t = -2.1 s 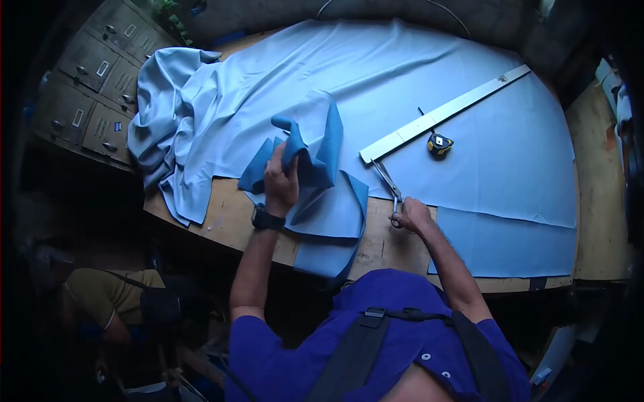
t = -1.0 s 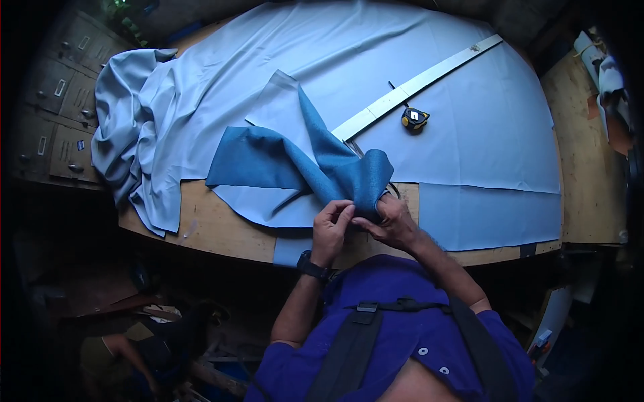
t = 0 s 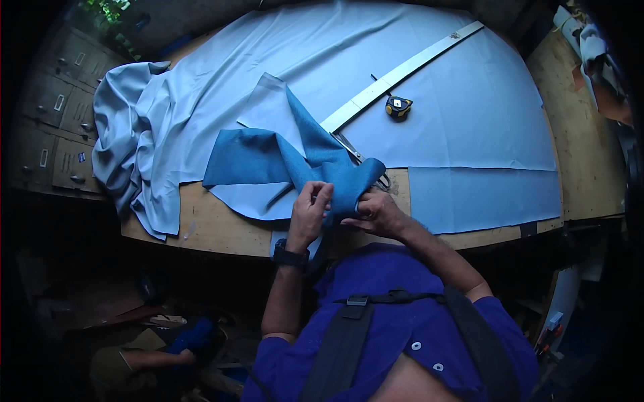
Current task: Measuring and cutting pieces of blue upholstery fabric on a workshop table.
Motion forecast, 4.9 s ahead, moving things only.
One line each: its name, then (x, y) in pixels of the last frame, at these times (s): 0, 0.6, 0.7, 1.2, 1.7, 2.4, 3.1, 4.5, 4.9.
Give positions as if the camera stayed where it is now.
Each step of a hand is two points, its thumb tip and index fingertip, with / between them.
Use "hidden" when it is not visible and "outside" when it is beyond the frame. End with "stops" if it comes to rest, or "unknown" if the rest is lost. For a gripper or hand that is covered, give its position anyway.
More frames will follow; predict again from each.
teal fabric panel with angled end: (327, 156) (407, 144) (430, 156) (529, 199) (608, 194) (476, 187) (528, 119) (497, 193) (498, 195)
left hand: (329, 187)/(329, 193) (195, 199)/(187, 199) (262, 178)/(253, 170) (411, 200)/(409, 176) (475, 183)/(468, 173) (406, 210)/(402, 207) (414, 135)/(403, 119) (407, 201)/(405, 207) (402, 199)/(398, 203)
right hand: (347, 223)/(366, 217) (503, 174)/(490, 163) (523, 176)/(510, 164) (611, 230)/(604, 218) (600, 146)/(606, 134) (538, 198)/(534, 197) (573, 139)/(573, 138) (544, 207)/(545, 208) (546, 209)/(546, 207)

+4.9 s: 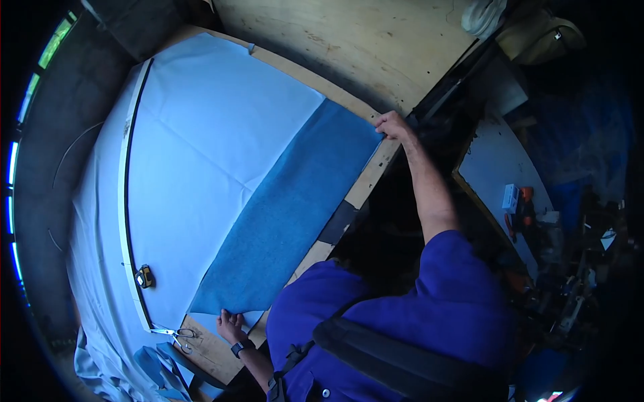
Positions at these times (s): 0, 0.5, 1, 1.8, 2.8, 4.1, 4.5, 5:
teal fabric panel with angled end: (287, 211) (288, 218) (295, 213) (299, 207) (290, 209) (284, 221) stops
left hand: (222, 309)/(224, 312) (219, 310)/(220, 310) (210, 304)/(214, 305) (204, 299)/(204, 304) (198, 297)/(199, 301) (228, 283)/(216, 282) (229, 274)/(208, 275) (214, 296)/(198, 300)
right hand: (375, 130)/(375, 127) (378, 133)/(378, 131) (393, 117)/(392, 116) (396, 116)/(395, 115) (393, 115)/(392, 113) (285, 243)/(272, 225) (262, 254)/(246, 235) unknown

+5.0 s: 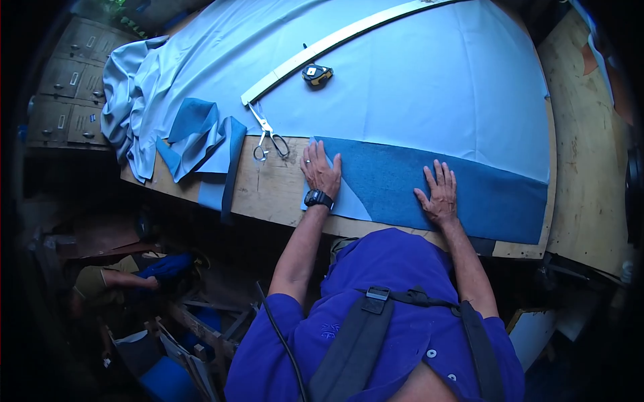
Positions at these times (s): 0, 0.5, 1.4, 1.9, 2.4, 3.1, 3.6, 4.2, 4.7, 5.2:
metal tailor scissors: (267, 130) (267, 130) (264, 129) (275, 140) (380, 225) (479, 247) (509, 257) (511, 240) (441, 264) (398, 251)
left hand: (339, 157)/(321, 141) (346, 166)/(337, 146) (297, 199)/(290, 186) (299, 200)/(294, 188) (314, 171)/(316, 160) (340, 189)/(344, 175) (353, 206)/(356, 197) (372, 220)/(378, 211) (365, 226)/(365, 222) (361, 225)/(367, 228)

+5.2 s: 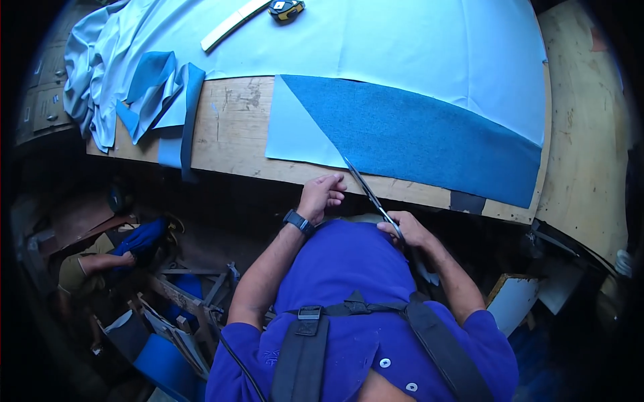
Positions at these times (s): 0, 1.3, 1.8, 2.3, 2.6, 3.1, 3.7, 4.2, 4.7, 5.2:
metal tailor scissors: (378, 205) (359, 182) (349, 170) (337, 155) (331, 150) (321, 134) (303, 117) (298, 110) (297, 129) (279, 142)
left hand: (336, 175)/(342, 178) (325, 158)/(329, 165) (328, 159)/(331, 167) (328, 159)/(331, 167) (328, 160)/(334, 170) (330, 161)/(336, 170) (331, 162)/(337, 170) (331, 162)/(337, 170) (293, 144)/(299, 150) (299, 84)/(294, 62)
right hand: (377, 225)/(388, 233) (365, 208)/(377, 215) (358, 199)/(374, 210) (348, 181)/(363, 192) (342, 175)/(357, 188) (335, 160)/(351, 171) (316, 138)/(334, 155) (308, 128)/(326, 144) (314, 164)/(331, 165) (289, 159)/(294, 147)

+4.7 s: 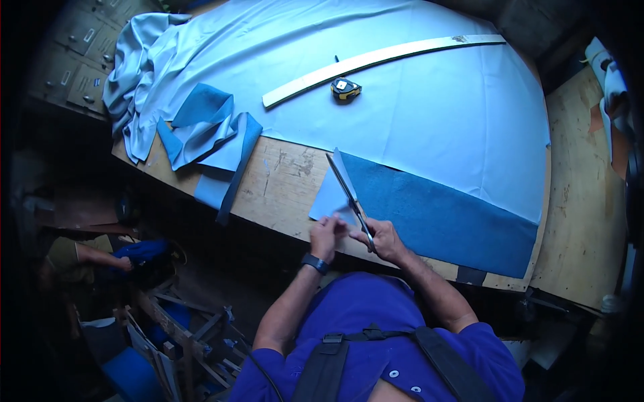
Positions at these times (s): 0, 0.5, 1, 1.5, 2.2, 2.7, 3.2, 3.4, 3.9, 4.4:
metal tailor scissors: (355, 206) (324, 209) (326, 217) (336, 215) stops
gray padded armchair: hidden hidden (385, 384) (385, 384) (385, 384) (380, 387) (349, 386) (346, 399) (349, 393) (350, 395)
left hand: (332, 213)/(336, 218) (348, 161)/(346, 139) (357, 156)/(360, 141) (410, 208)/(416, 184) (432, 335)/(433, 327) (420, 340)/(426, 333) (371, 330)/(372, 320) (352, 352)/(359, 338) (343, 223)/(348, 222) (358, 290)/(360, 285)
right hand: (353, 234)/(366, 237) (324, 224)/(330, 215) (326, 227)/(339, 216) (349, 316)/(350, 316) (346, 351)/(340, 340) (335, 338)/(329, 327) (301, 353)/(299, 348) (314, 379)/(313, 380) (332, 374)/(325, 373) (330, 372)/(325, 371)

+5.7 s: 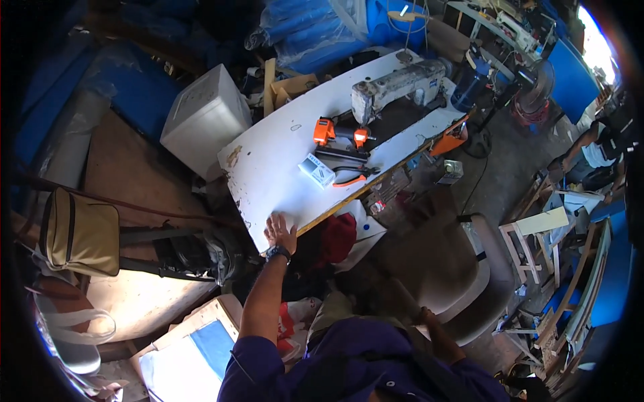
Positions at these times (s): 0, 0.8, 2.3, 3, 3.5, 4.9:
teal fabric panel with angled end: (214, 347) (214, 347) (214, 347) (274, 379) (286, 398) outside
gray padded armchair: (453, 276) (453, 244) hidden hidden hidden hidden
small blue and white staple box: (317, 171) (317, 171) (269, 302) (214, 307) (230, 355) (236, 374)
orange pneumatic staple gun: (340, 136) (340, 136) (348, 138) (340, 146) (350, 136) (215, 340)
orange-handled pliers: (351, 178) (346, 176) (380, 141) hidden hidden hidden
left hand: (295, 227)/(280, 214) (301, 228)/(284, 215) (288, 303)/(258, 301) (230, 306)/(213, 308) (247, 356)/(234, 363) (268, 388)/(262, 395)
right hand: (411, 319)/(421, 311) (361, 188)/(350, 170) (351, 134)/(345, 116) (348, 134)/(346, 118) (360, 137)/(364, 129) (231, 357)/(214, 347)

